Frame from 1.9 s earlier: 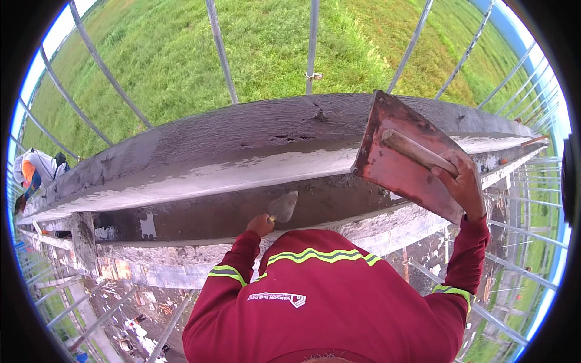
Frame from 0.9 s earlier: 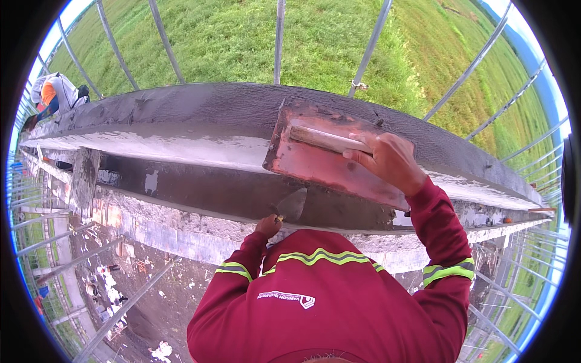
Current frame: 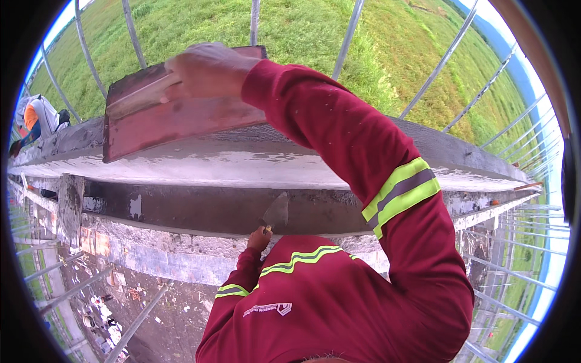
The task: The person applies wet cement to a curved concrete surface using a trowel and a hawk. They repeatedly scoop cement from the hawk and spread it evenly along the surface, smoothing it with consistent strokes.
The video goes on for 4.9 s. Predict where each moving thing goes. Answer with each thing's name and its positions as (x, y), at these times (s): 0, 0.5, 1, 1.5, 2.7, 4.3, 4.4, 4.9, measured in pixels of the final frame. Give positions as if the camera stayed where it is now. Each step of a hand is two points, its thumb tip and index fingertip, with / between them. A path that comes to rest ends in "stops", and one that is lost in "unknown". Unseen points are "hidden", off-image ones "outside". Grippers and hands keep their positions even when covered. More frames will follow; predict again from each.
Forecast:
reddish rectangular float with wooden handle: (177, 104) (388, 105) (370, 111) (295, 103) (279, 137) (275, 127) (274, 127) (182, 122)
right hand: (172, 98)/(190, 81) (392, 105)/(401, 100) (376, 111)/(380, 102) (300, 102)/(305, 90) (281, 139)/(293, 126) (280, 125)/(294, 115) (281, 124)/(295, 114) (177, 116)/(191, 104)

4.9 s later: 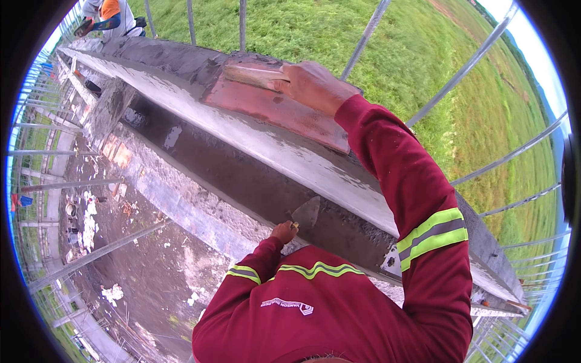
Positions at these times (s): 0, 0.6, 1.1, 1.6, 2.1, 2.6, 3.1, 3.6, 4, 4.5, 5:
reddish rectangular float with wooden handle: (277, 95) (275, 97) (473, 131) (487, 210) (453, 163) (415, 158) (328, 106) (374, 79) (445, 134) (424, 153) (312, 109)
small pointed metal trowel: (305, 214) (305, 213) (305, 210) (313, 213) (298, 226) (299, 230) (307, 230) (306, 226) (302, 225) (300, 222) (301, 220)
left hand: (297, 229)/(291, 226) (298, 229)/(292, 225) (290, 228)/(285, 221) (295, 228)/(289, 220) (284, 243)/(279, 236) (287, 247)/(280, 242) (295, 249)/(289, 245) (293, 245)/(288, 239) (289, 241)/(283, 234) stops
right hand: (275, 87)/(294, 82) (267, 86)/(286, 81) (504, 127)/(496, 118) (501, 212)/(496, 207) (457, 152)/(459, 167) (418, 145)/(418, 166) (323, 98)/(327, 115) (378, 66)/(381, 76) (457, 141)/(460, 127) (434, 155)/(436, 140) (307, 102)/(310, 89)

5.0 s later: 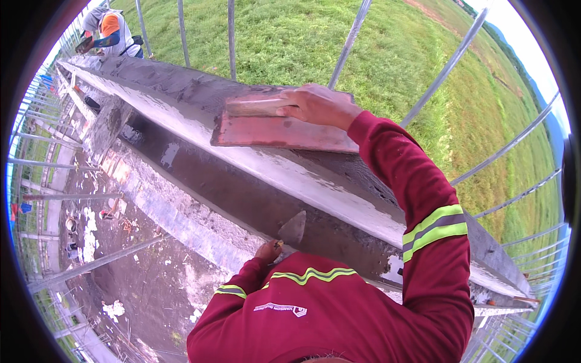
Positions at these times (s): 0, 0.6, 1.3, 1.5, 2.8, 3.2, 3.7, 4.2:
reddish rectangular float with wooden handle: (286, 120) (403, 116) (418, 233) (416, 217) (312, 232) (349, 274) (329, 278) (346, 274)
small pointed metal trowel: (291, 230) (295, 225) (291, 219) (289, 220) (233, 188) (248, 203) (246, 204) hidden
left hand: (282, 248)/(277, 243) (282, 243)/(276, 236) (280, 238)/(273, 232) (275, 238)/(268, 230) (213, 201)/(211, 196) (228, 212)/(226, 204) (225, 219)/(225, 213) (223, 229)/(222, 222)
right hand: (280, 113)/(284, 102) (445, 123)/(451, 107) (429, 245)/(423, 236) (426, 232)/(417, 223) (305, 240)/(304, 237) (350, 281)/(342, 276) (348, 280)/(342, 275) (353, 279)/(343, 276)

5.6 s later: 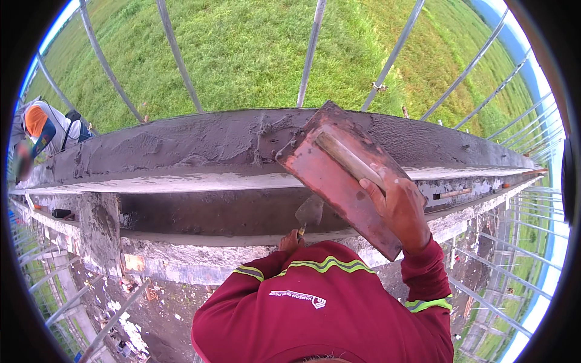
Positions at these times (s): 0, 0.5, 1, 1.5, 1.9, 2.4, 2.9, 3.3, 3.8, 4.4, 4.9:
reddish rectangular float with wooden handle: (350, 174) (422, 183) (401, 143) (389, 90) (343, 124) (274, 129) (417, 91) (430, 157) (349, 146) (338, 132) (393, 136)
small pointed metal trowel: (309, 213) (310, 210) (307, 210) (296, 244) (299, 237) (302, 228) (305, 219) (303, 209) (294, 206) (278, 210) (278, 209)
left hand: (303, 239)/(297, 233) (304, 239)/(297, 233) (302, 239)/(295, 231) (300, 250)/(293, 244) (300, 268)/(293, 263) (300, 269)/(294, 264) (299, 246)/(293, 240) (298, 236)/(290, 229) (290, 233)/(282, 229) (275, 239)/(266, 235) (274, 239)/(266, 233)
right hand: (366, 182)/(377, 167) (436, 170)/(441, 177) (412, 145)/(412, 126) (397, 84)/(410, 95) (350, 107)/(360, 123) (263, 117)/(282, 125) (443, 93)/(442, 92) (442, 149)/(448, 143) (361, 144)/(361, 123) (343, 131)/(340, 104) (396, 135)/(395, 115)

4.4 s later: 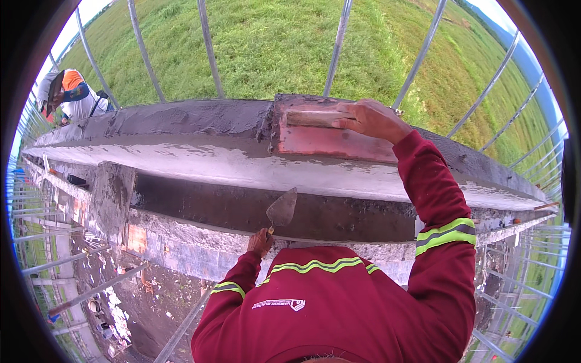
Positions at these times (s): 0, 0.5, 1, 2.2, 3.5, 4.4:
reddish rectangular float with wooden handle: (334, 129) (386, 138) (388, 139) (341, 133) (429, 234) (354, 230)
small pointed metal trowel: (281, 211) (282, 210) (278, 210) (281, 209) (282, 211) (258, 219)
left hand: (274, 238)/(267, 232) (273, 237)/(267, 231) (269, 235)/(262, 229) (275, 235)/(268, 231) (273, 234)/(266, 228) (267, 244)/(259, 244)
right hand: (337, 126)/(339, 107) (387, 135)/(389, 121) (389, 139)/(393, 127) (339, 133)/(348, 122) (436, 238)/(439, 234) (359, 228)/(359, 223)

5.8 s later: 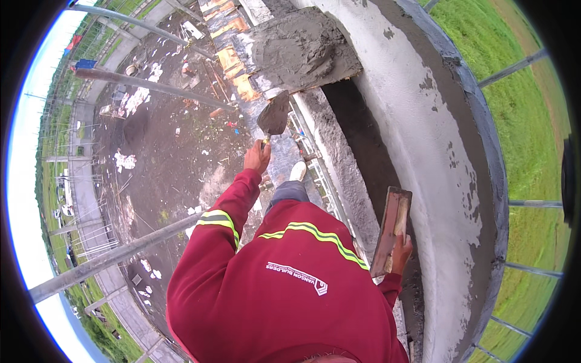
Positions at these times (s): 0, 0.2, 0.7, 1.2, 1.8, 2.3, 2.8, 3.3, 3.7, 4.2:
reddish rectangular float with wooden handle: (392, 231) (386, 221) (381, 192) (369, 178) (363, 204) (372, 200) (374, 220) (360, 211) (350, 188) (351, 188)
small pointed metal trowel: (273, 116) (283, 93) (298, 63) (310, 70) (288, 55) (282, 34) (279, 71) (297, 43) (338, 96) (341, 103)
left hand: (272, 147)/(265, 146) (276, 117)/(269, 115) (291, 70)/(284, 80) (293, 79)/(287, 79) (276, 64)/(273, 62) (274, 48)/(269, 47) (263, 78)/(263, 87) (280, 64)/(273, 59) (317, 111)/(316, 103) (319, 114)/(319, 106)
right hand: (402, 234)/(398, 240) (395, 222)/(394, 228) (393, 194)/(384, 202) (379, 178)/(371, 186) (375, 208)/(361, 217) (385, 202)/(368, 205) (385, 221)/(367, 227) (371, 211)/(357, 221) (353, 194)/(342, 187) (344, 191)/(343, 184)

